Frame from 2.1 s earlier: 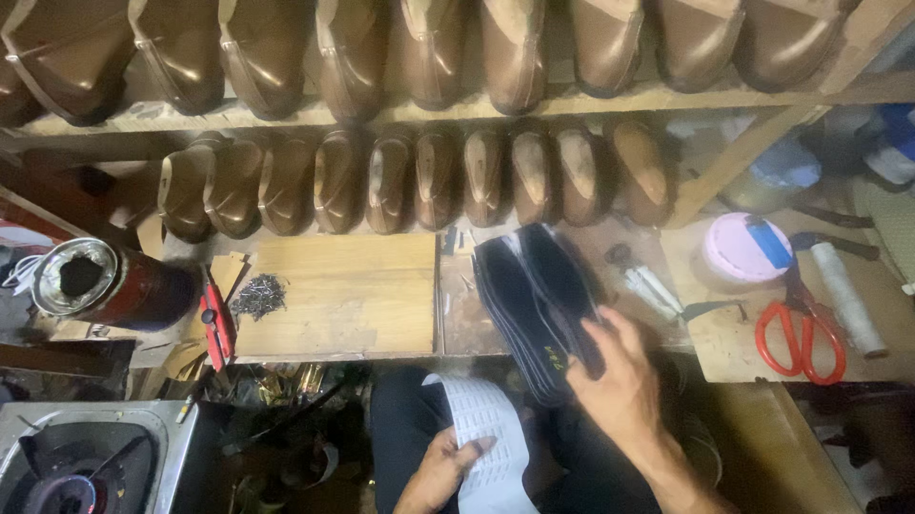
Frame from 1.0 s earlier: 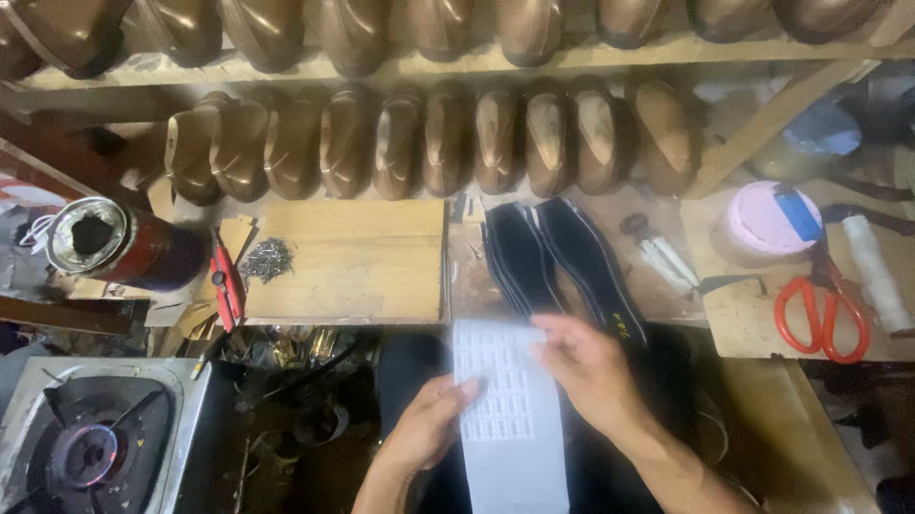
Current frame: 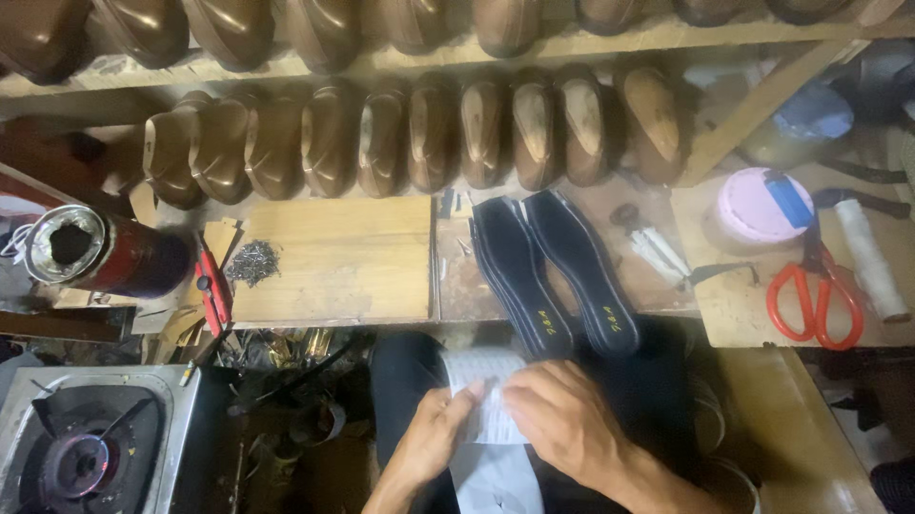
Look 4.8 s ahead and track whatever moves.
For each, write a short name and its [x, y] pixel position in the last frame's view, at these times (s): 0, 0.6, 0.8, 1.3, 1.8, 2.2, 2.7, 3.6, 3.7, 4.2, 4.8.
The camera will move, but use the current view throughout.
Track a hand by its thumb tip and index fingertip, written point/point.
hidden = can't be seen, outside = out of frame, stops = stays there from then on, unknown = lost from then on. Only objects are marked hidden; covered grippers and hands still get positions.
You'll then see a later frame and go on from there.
white label sheet: [490, 433] [492, 441] [494, 444] [497, 448] [500, 451] [490, 438] [460, 418] [457, 415] stops
black insole: [579, 271] [579, 271] [579, 271] [579, 271] [579, 271] [579, 271] [579, 271] [579, 271] [571, 259] [652, 245] [655, 247]
left hand: [474, 388]/[487, 419] [484, 396]/[493, 422] [489, 387]/[493, 419] [487, 393]/[500, 426] [487, 389]/[483, 430] [467, 381]/[484, 402] [429, 373]/[446, 390] [426, 375]/[447, 386] stops
right hand: [512, 410]/[509, 400] [515, 414]/[514, 393] [518, 417]/[516, 415] [523, 430]/[517, 394] [526, 432]/[510, 405] [534, 414]/[527, 391] [614, 293]/[641, 235] [595, 297]/[608, 258] [579, 312]/[597, 269] [656, 286]/[677, 239] [597, 282]/[613, 250]

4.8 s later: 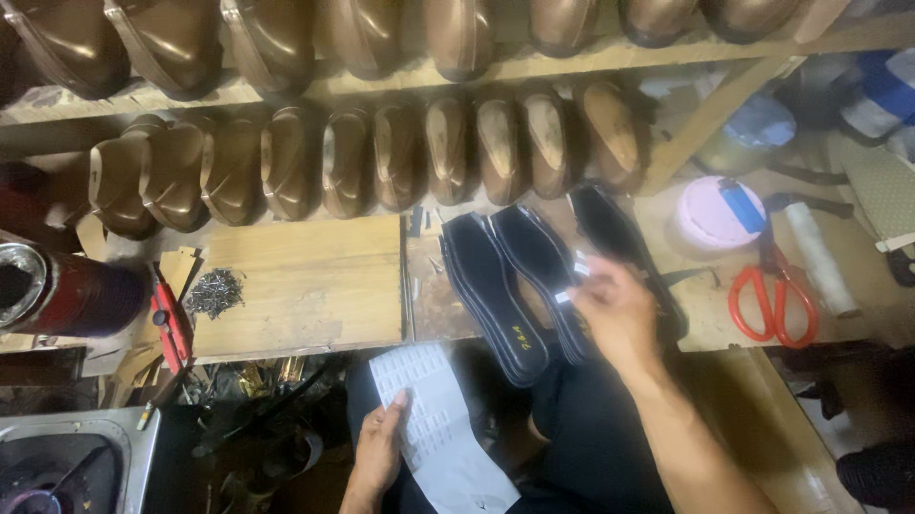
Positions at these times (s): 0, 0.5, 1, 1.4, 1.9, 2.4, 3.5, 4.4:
black insole: [545, 277] [547, 274] [571, 259] [620, 251] [631, 257] [631, 257] hidden hidden
black insole: hidden hidden [548, 279] [548, 279] [548, 279] [548, 279] [624, 248] [640, 262]
right hand: [570, 291]/[584, 259] [575, 289]/[576, 259] [591, 309]/[598, 277] [641, 299]/[662, 264] [590, 298]/[598, 261] [572, 291]/[580, 259] [632, 289]/[640, 260] [570, 313]/[578, 287]

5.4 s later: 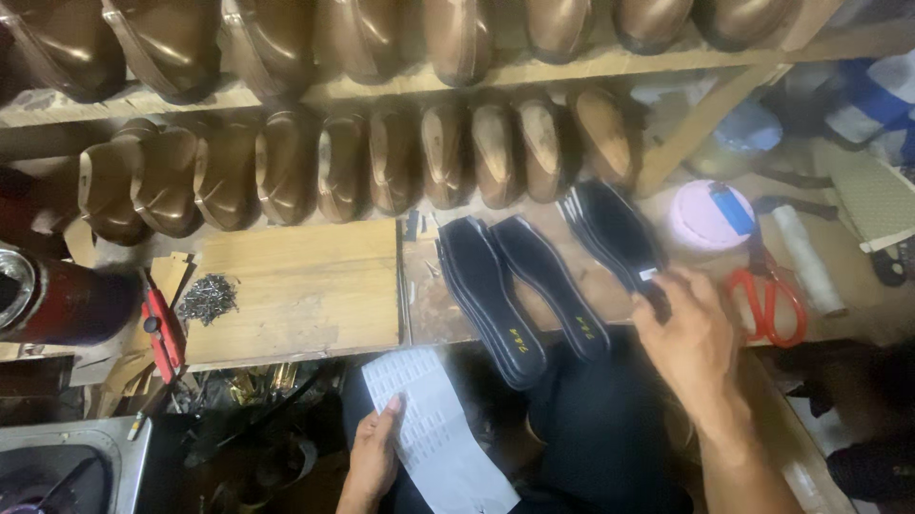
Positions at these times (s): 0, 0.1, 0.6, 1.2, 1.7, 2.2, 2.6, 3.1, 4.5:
white label sheet: [430, 433] [432, 430] [474, 442] [476, 438] [483, 434] [473, 443] [482, 451] [447, 441] [445, 439]
black insole: [623, 248] [625, 252] [637, 263] stops
left hand: [392, 403]/[414, 400] [396, 402]/[418, 398] [431, 407]/[456, 412] [458, 399]/[477, 394] [469, 414]/[485, 411] [470, 410]/[486, 409] [467, 409]/[483, 406] [421, 413]/[428, 420] [422, 419]/[433, 427]
right hand: [638, 298]/[653, 275] [637, 303]/[655, 278] [512, 438]/[513, 409] [510, 440]/[500, 421] [509, 430]/[509, 423] [509, 447]/[492, 431] [507, 455]/[485, 439] [581, 294]/[583, 263] [557, 319]/[563, 282]

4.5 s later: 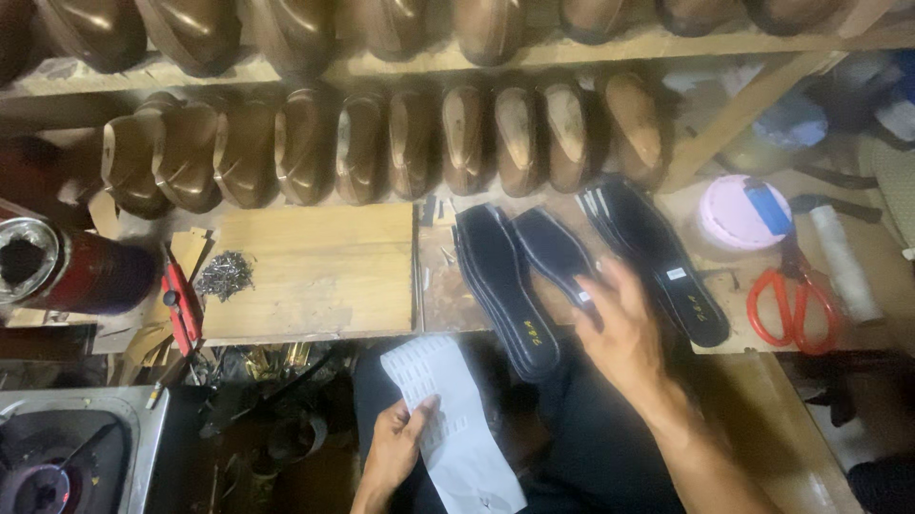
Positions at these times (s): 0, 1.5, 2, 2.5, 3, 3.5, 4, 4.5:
white label sheet: [452, 425] [453, 418] [458, 412] [454, 412] [444, 399] [447, 404] stops
black insole: [563, 266] [662, 262] stops
black insole: [506, 291] [497, 272] [507, 270] [507, 270] [503, 264] [512, 268] [563, 254] [571, 257]
left hand: [430, 405]/[440, 413] [434, 403]/[443, 404] [437, 402]/[445, 405] [434, 404]/[443, 402] [433, 400]/[440, 394] [432, 403]/[441, 400] stops
right hand: [571, 313]/[579, 275] [500, 384]/[496, 296] [554, 295]/[578, 240] [532, 289]/[536, 241] [522, 302]/[532, 256] [535, 330]/[546, 277] [578, 304]/[586, 264] [528, 308]/[529, 295]

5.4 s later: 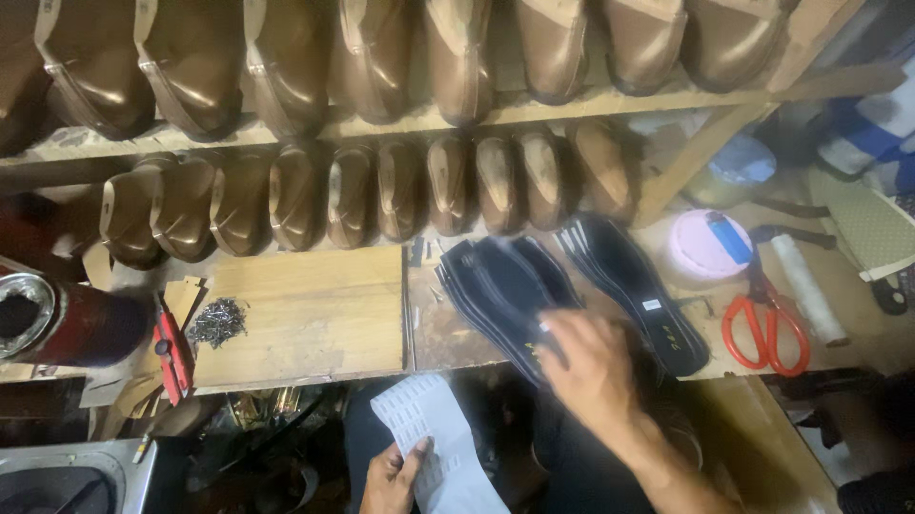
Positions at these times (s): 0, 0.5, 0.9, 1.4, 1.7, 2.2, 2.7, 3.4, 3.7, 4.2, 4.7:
white label sheet: [439, 445] [439, 447] [444, 448] [444, 449] [440, 452] [470, 443] [469, 462] [477, 455] [459, 468] [453, 467] [452, 468]
black insole: [518, 300] [561, 295] [561, 295] [561, 295] hidden hidden hidden hidden hidden hidden hidden
black insole: hidden [495, 305] [492, 305] [496, 300] [515, 294] [554, 296] stops
left hand: [423, 444]/[431, 441] [424, 444]/[432, 444] [426, 443]/[436, 443] [427, 444]/[434, 444] [419, 444]/[428, 444] [449, 428]/[465, 417] [464, 444]/[482, 433] [460, 438]/[475, 429] [426, 437]/[437, 437] stops
right hand: [541, 349]/[545, 317] [530, 352]/[524, 334] [521, 347]/[519, 322] [508, 358]/[525, 321] [543, 353]/[548, 322] [507, 476]/[499, 447] [503, 473]/[505, 454] [507, 470]/[501, 462] [534, 376]/[533, 348] [529, 327]/[526, 282] [536, 318]/[523, 291]

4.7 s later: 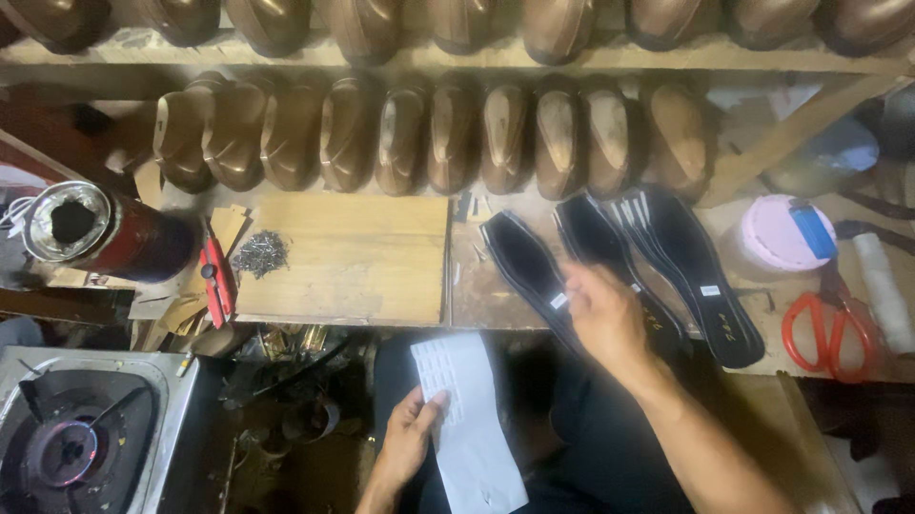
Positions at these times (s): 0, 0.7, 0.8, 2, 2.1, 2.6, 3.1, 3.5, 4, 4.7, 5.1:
black insole: [536, 277] [607, 260] [614, 266] [614, 266] [614, 266] hidden hidden hidden hidden hidden hidden
black insole: hidden [539, 284] [539, 284] [529, 276] [530, 275] [583, 259] [575, 273] [568, 280] [657, 258] [630, 278] [566, 266]
right hand: [573, 291]/[564, 262] [620, 307]/[625, 274] [602, 318]/[593, 295] [550, 332]/[558, 306] [549, 337]/[551, 309] [605, 318]/[617, 282] [612, 334]/[616, 296] [601, 344]/[610, 299] [679, 332]/[703, 284] [657, 319]/[699, 252] [581, 313]/[612, 248]

